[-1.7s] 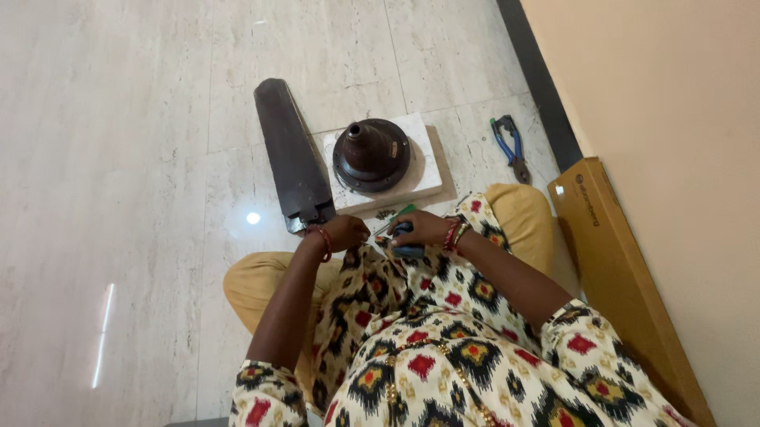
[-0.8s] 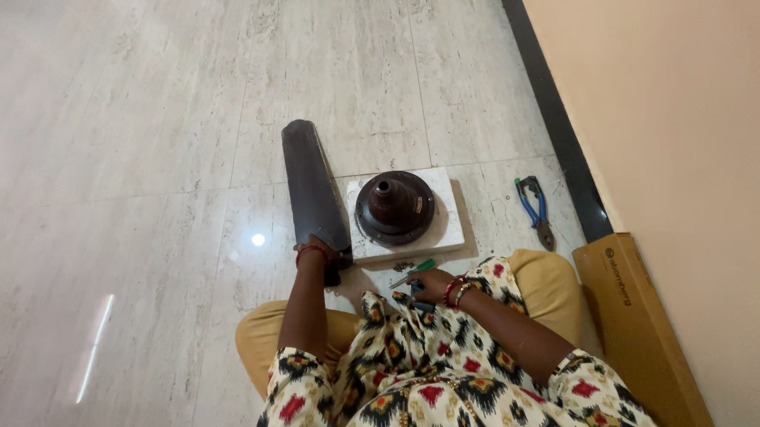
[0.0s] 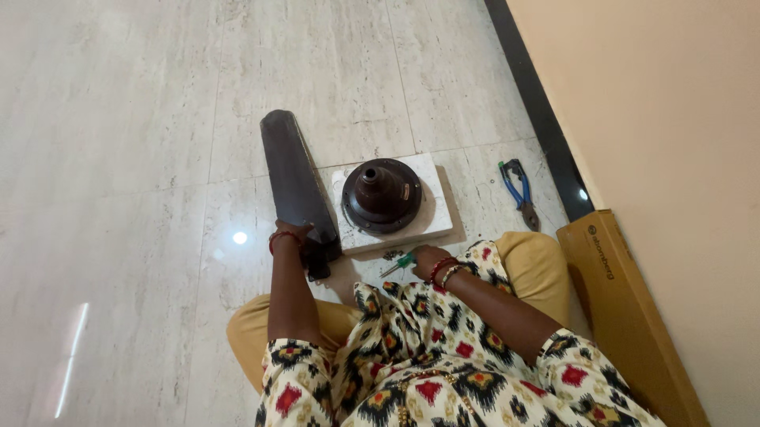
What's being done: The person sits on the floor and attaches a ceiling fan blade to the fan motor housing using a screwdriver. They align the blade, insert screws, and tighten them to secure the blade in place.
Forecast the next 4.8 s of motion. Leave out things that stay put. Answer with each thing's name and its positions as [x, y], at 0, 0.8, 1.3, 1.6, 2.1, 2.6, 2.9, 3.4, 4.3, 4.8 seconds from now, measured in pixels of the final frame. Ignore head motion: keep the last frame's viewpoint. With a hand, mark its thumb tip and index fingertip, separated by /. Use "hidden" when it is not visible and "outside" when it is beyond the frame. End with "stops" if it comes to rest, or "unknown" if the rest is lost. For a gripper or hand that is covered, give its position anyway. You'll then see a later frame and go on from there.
dark brown fan blade: [297, 186] [293, 178] [292, 181] [294, 184] [284, 162] [295, 102] [307, 144] [324, 159] [427, 57] [420, 53]
left hand: [316, 225]/[291, 222] [290, 221]/[288, 229] [281, 214]/[283, 221] [287, 225]/[284, 228] [267, 200]/[268, 201] [276, 181]/[278, 179] [284, 211]/[291, 212] [289, 225]/[305, 227] [322, 175]/[326, 170] [327, 170]/[330, 168]
right hand: [415, 270]/[415, 259] [405, 267]/[402, 264] [405, 272]/[401, 267] [407, 271]/[401, 268] [409, 273]/[404, 272] [403, 268]/[404, 257] [409, 263]/[408, 253] [405, 277]/[401, 265] [427, 161]/[425, 155] [417, 140]/[417, 135]

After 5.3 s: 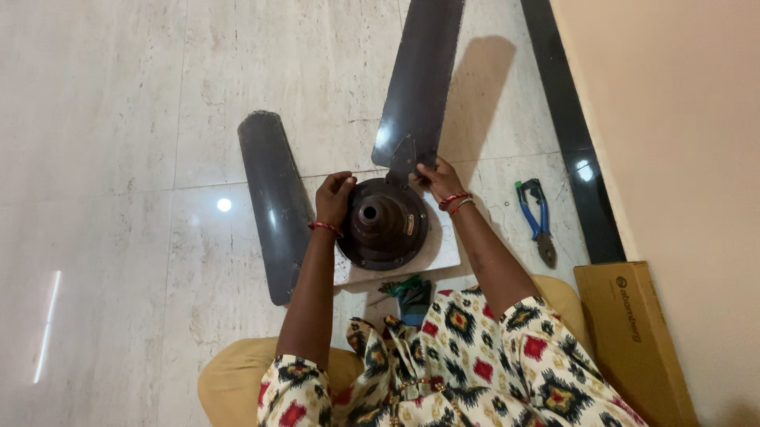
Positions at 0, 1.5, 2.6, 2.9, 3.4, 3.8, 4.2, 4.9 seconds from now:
dark brown fan blade: [420, 74] [423, 96] [203, 119] [162, 258] [108, 281] [122, 269] [146, 256] [200, 313]
left hand: [350, 180]/[350, 175] [394, 173]/[378, 152] [208, 183]/[222, 170] [171, 277]/[179, 262] [202, 275]/[196, 268] [206, 273]/[200, 265] [216, 271]/[208, 258] [322, 301]/[306, 230]
right hand: [420, 165]/[420, 161] [419, 169]/[418, 167] [346, 186]/[337, 170] [329, 234]/[327, 212] [296, 293]/[292, 280] [303, 251]/[305, 255] [309, 253]/[306, 246] [330, 250]/[326, 249]

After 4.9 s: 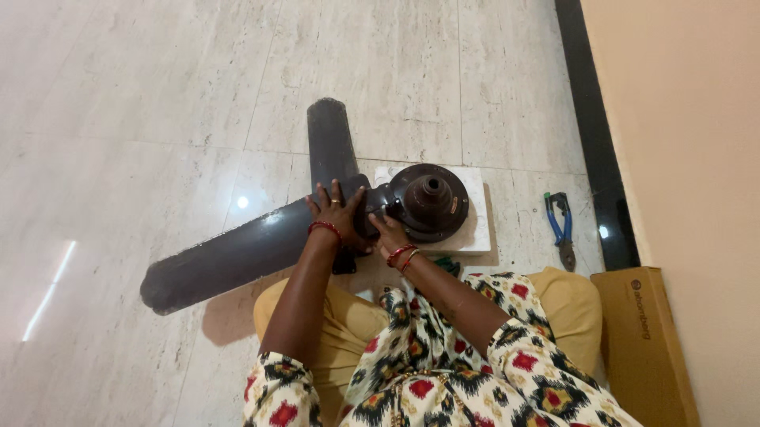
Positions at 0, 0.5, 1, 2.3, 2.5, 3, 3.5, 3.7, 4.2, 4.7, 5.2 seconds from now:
dark brown fan blade: [252, 247] [259, 252] [246, 251] [258, 251] [257, 247] [258, 251] [259, 251] [261, 252] stops
dark brown fan motor housing: [427, 203] [427, 203] [428, 203] [427, 187] stops
white foam block: [435, 210] [435, 210] [435, 210] [435, 194] stops
right hand: [372, 216]/[366, 215] [384, 240]/[384, 235] [408, 187]/[429, 172] [457, 194]/[465, 175] [457, 194]/[464, 174] [457, 195]/[464, 175] [454, 200]/[472, 179] [462, 202]/[486, 184] [420, 267]/[419, 261] [415, 266]/[415, 266] [405, 220]/[401, 215]

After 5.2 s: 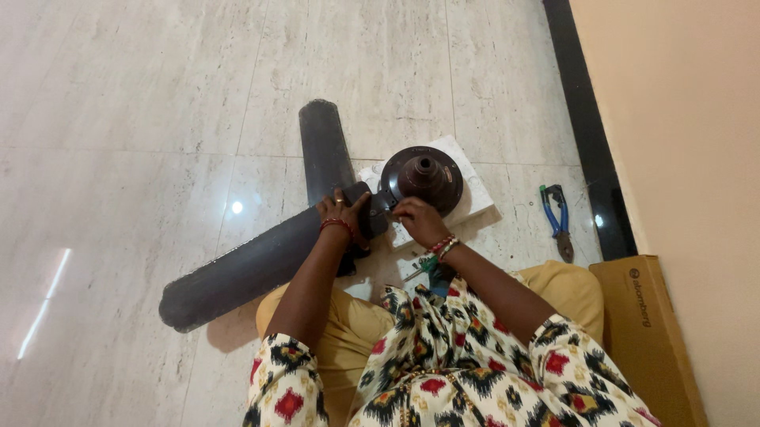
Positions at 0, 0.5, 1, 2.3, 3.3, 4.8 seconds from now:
small metal screw: [391, 213] [381, 191] stops
right hand: [401, 218]/[396, 213] [387, 189]/[382, 190] [388, 189]/[388, 191] [384, 187]/[385, 189] [388, 189]/[391, 191] [386, 175]/[385, 176]

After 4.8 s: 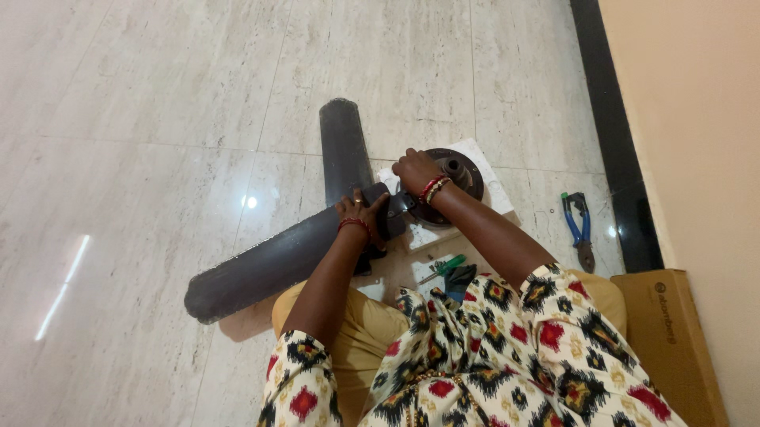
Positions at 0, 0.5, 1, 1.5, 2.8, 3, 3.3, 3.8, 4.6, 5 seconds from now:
right hand: [403, 174]/[402, 175] [405, 187]/[407, 188] [406, 185]/[409, 185] [404, 169]/[405, 169] [416, 216]/[418, 191] [424, 230]/[424, 204] [438, 263]/[433, 245] [464, 263]/[468, 246] [453, 252]/[453, 249] [435, 259]/[434, 255]

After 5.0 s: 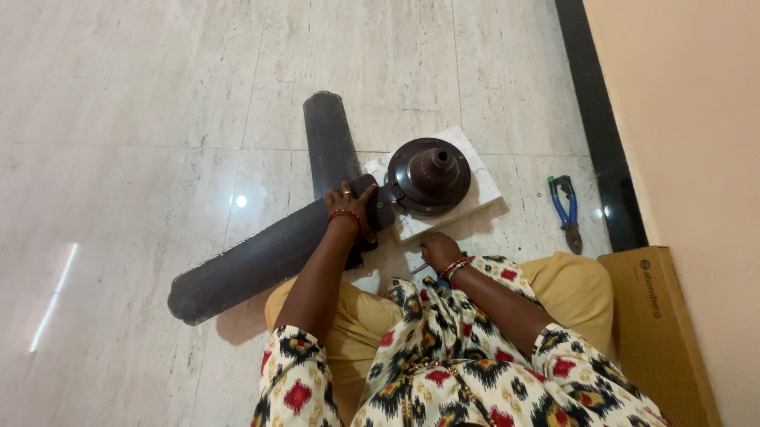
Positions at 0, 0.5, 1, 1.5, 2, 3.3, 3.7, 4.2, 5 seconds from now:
right hand: [423, 250]/[423, 246] [417, 250]/[419, 246] [406, 249]/[408, 246] [406, 251]/[407, 245] [412, 248]/[412, 244] [402, 193]/[403, 191] [403, 192]/[405, 191] [402, 192]/[403, 192] [407, 198]/[408, 197]

